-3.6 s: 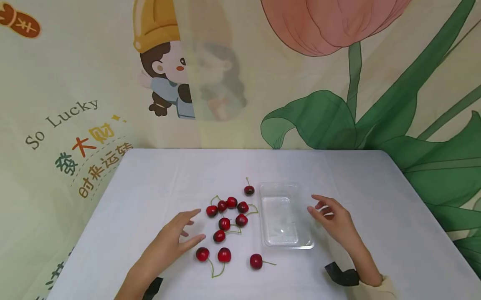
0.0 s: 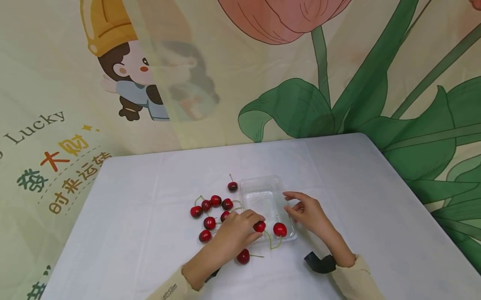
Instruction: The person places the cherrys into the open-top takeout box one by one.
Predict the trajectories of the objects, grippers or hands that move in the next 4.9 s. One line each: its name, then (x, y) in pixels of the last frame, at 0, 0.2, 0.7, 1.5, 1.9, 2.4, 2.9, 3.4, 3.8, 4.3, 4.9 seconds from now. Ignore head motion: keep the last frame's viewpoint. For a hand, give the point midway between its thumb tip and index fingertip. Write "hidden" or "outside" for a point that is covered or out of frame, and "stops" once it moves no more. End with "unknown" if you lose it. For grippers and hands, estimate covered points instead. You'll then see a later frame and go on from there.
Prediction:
single red cherry: (243, 257) (243, 257) (243, 257) (243, 257) (243, 257) (243, 257) (244, 257) (239, 251) (244, 233) (255, 224) (260, 222)
left hand: (262, 229) (262, 231) (261, 233) (259, 234) (243, 232) (244, 260) (246, 262) (240, 254) (246, 236) (257, 227) (262, 226)

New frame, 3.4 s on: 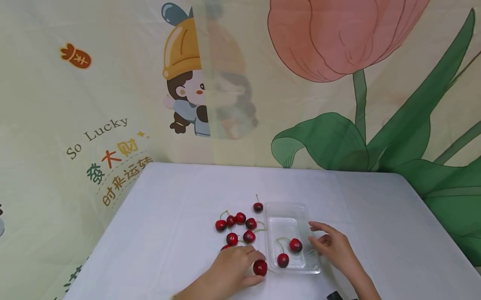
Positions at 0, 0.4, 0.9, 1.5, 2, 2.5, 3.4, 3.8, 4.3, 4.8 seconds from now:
single red cherry: (260, 268) (267, 250) (279, 243) (283, 243) stops
left hand: (262, 271) (269, 253) (281, 247) (285, 247) (286, 250) (286, 249) (244, 236) (233, 250) (230, 251) (229, 253)

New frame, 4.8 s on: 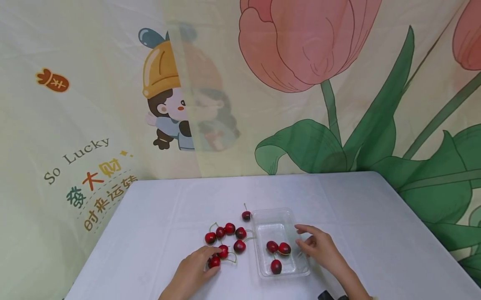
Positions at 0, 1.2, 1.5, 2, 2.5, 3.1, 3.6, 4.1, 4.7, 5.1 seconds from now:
pair of red cherries: (218, 257) (241, 235) (259, 232) (274, 233) (280, 235) stops
left hand: (219, 264) (241, 242) (257, 238) (273, 238) (279, 239) (281, 240) (281, 239) (279, 232) (238, 227) (217, 232)

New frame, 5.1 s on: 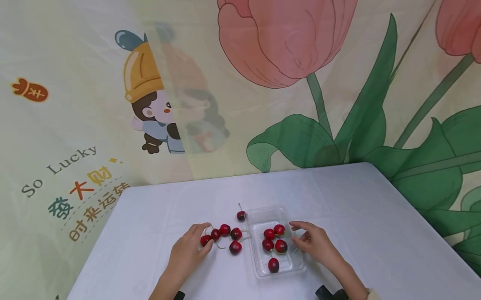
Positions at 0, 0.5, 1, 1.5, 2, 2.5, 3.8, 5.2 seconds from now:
pair of red cherries: (216, 236) (215, 235) (214, 235) (214, 234) (215, 234) (218, 227) (256, 225) (269, 229)
left hand: (210, 234) (208, 243) (205, 242) (206, 237) (209, 234) (212, 230) (252, 226) (261, 229)

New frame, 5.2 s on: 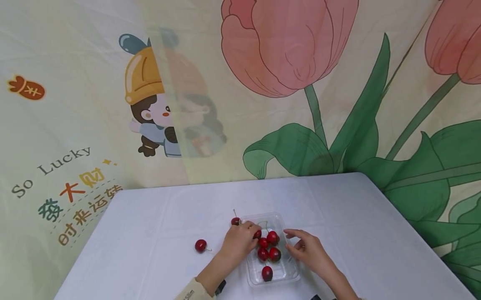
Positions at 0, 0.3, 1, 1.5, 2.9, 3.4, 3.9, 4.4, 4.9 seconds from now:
single red cherry: (201, 246) (201, 246) (201, 246) (201, 246) (199, 245) (198, 247) (211, 240) (234, 235) (255, 243)
left hand: (257, 235) (257, 238) (257, 240) (256, 238) (206, 249) (201, 251) (213, 244) (237, 238) (257, 247)

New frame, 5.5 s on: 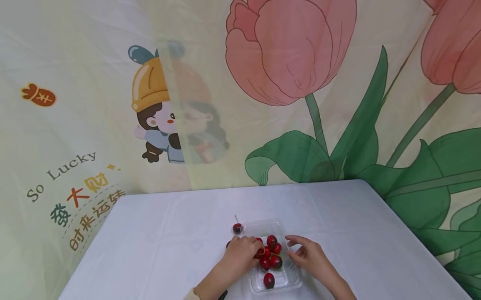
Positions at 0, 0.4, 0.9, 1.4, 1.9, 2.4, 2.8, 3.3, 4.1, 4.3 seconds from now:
left hand: (258, 258) (259, 257) (259, 257) (259, 256) (261, 256) (256, 246) (239, 242) (234, 260) (226, 258) (223, 255)

